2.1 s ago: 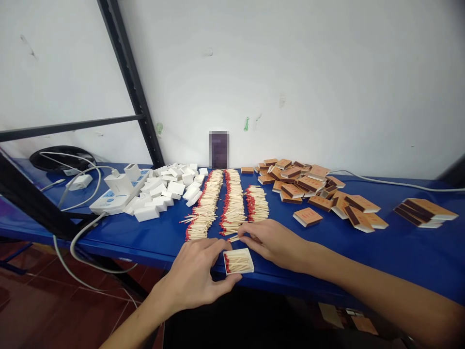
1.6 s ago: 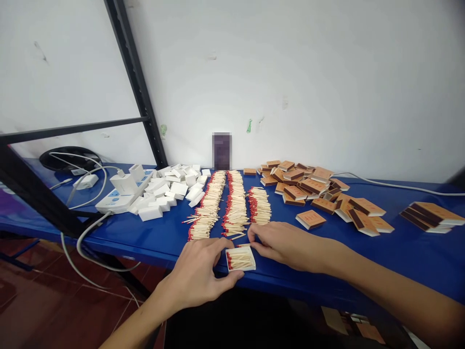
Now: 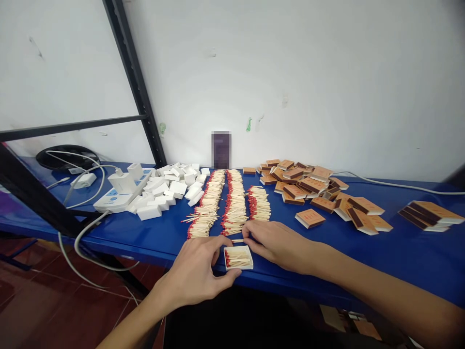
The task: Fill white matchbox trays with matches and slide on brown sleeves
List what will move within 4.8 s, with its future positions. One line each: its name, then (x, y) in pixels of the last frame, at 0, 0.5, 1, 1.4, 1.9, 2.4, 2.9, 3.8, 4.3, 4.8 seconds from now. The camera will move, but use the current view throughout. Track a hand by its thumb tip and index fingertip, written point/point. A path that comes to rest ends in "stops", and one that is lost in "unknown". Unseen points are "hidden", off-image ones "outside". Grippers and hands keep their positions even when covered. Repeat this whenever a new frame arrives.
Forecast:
red-tipped match: hidden hidden hidden (234, 236) (237, 236) (235, 245) hidden hidden hidden hidden
right hand: (247, 240)/(249, 244) (247, 250)/(252, 255) (243, 233)/(240, 235) (243, 232)/(243, 234) (246, 237)/(248, 239) (244, 249)/(247, 254) (247, 236)/(246, 238) (244, 234)/(244, 238) (247, 236)/(248, 239) (247, 233)/(247, 235)

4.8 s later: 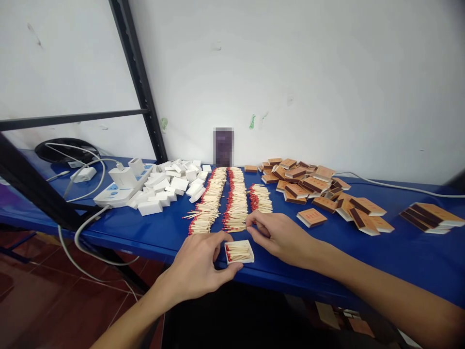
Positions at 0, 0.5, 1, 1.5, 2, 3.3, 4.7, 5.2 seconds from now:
left hand: (240, 263)/(231, 251) (238, 267)/(231, 253) (239, 268)/(232, 255) (238, 269)/(232, 254) (238, 268)/(233, 254) (240, 264)/(234, 251) (239, 268)/(233, 252) (236, 275)/(227, 259)
right hand: (248, 230)/(248, 232) (248, 228)/(248, 231) (249, 229)/(251, 234) (245, 232)/(244, 233) (245, 231)/(247, 235) (246, 247)/(242, 249) (246, 231)/(248, 235) (241, 234)/(241, 237)

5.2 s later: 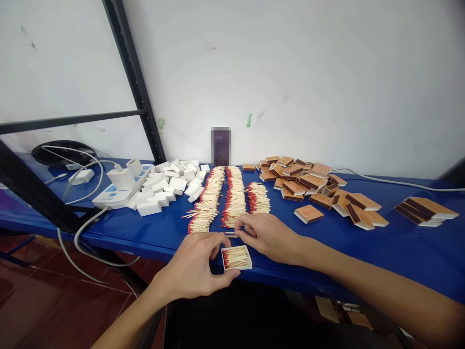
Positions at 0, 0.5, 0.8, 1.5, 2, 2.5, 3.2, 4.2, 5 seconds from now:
white matchbox tray: (237, 258) (237, 260) (237, 254) (237, 249) (236, 249) (237, 249) (238, 250) stops
red-tipped match: (231, 234) (230, 235) (241, 235) hidden hidden hidden hidden hidden hidden
left hand: (236, 271)/(227, 257) (235, 274)/(225, 258) (237, 267)/(229, 252) (238, 261)/(233, 248) (238, 258)/(233, 244) (240, 258)/(233, 247) (238, 259)/(234, 249) (238, 267)/(233, 250) (238, 265)/(233, 248)
right hand: (240, 232)/(240, 235) (235, 237)/(237, 238) (250, 235)/(253, 238) (251, 246)/(254, 248) (246, 252)/(239, 249) (246, 256)/(242, 257) (246, 259)/(238, 257) (246, 232)/(245, 235) (249, 237)/(252, 239)

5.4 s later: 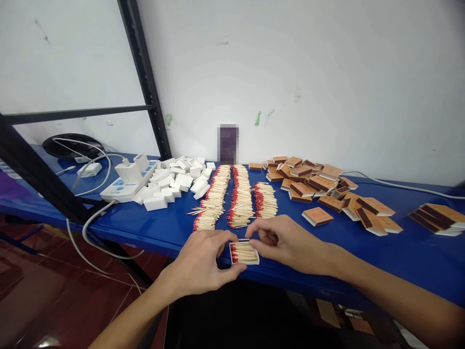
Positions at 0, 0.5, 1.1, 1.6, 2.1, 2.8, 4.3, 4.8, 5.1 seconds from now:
red-tipped match: hidden hidden (241, 228) (244, 229) (244, 240) hidden hidden hidden hidden
right hand: (251, 244)/(251, 246) (247, 234)/(251, 239) (248, 229)/(245, 231) (252, 231)/(254, 235) (250, 238)/(249, 239) (247, 231)/(240, 233) (246, 231)/(240, 228) (248, 234)/(249, 236) (251, 234)/(254, 239)

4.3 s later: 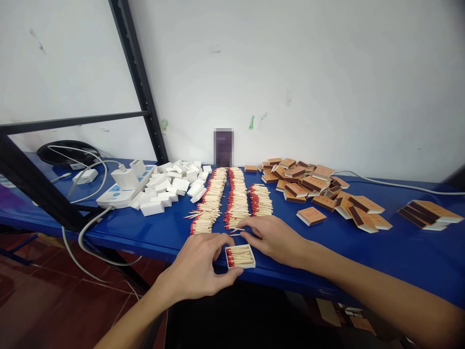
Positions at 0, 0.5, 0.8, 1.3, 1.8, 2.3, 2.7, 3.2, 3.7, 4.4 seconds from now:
brown matchbox sleeve: (311, 216) (311, 216) (311, 216) (311, 216) (310, 215) (285, 250) (269, 252) (264, 250) (264, 252) (262, 255)
left hand: (240, 269)/(234, 254) (239, 268)/(234, 253) (239, 267)/(234, 251) (241, 262)/(234, 249) (238, 267)/(239, 239) (237, 263)/(235, 255) (237, 262)/(242, 251) stops
right hand: (243, 233)/(237, 230) (245, 236)/(246, 238) (247, 236)/(251, 241) (243, 253)/(251, 257) (315, 223)/(298, 212) (290, 256)/(276, 242) (273, 265)/(260, 250) (266, 264)/(256, 248) (266, 265)/(257, 251) (261, 268)/(254, 254)

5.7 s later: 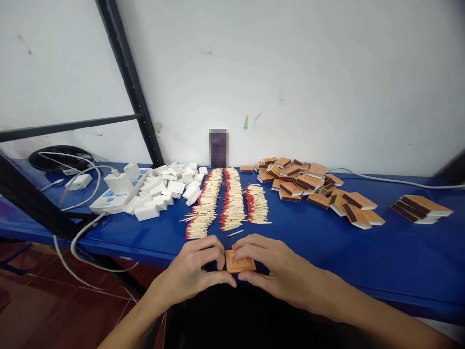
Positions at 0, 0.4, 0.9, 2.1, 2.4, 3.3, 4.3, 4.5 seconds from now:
brown matchbox sleeve: (240, 261) (373, 213) (423, 194) (427, 199) stops
brown matchbox sleeve: (356, 216) (356, 216) (356, 216) (358, 212) (355, 215) (320, 236) stops
white matchbox tray: hidden hidden hidden hidden hidden (136, 207) (194, 260) (198, 257)
left hand: (238, 285)/(221, 275) (229, 262)/(229, 265) (233, 263)/(233, 266) (232, 262)/(229, 268) (208, 246)/(200, 257) (144, 215)/(145, 210) (187, 265)/(198, 266) (190, 263)/(199, 264)
right hand: (243, 278)/(235, 268) (370, 218)/(362, 206) (409, 195)/(422, 195) (349, 216)/(349, 199) (354, 224)/(348, 203) (222, 247)/(218, 241) (204, 237)/(207, 239) (206, 237)/(209, 238)

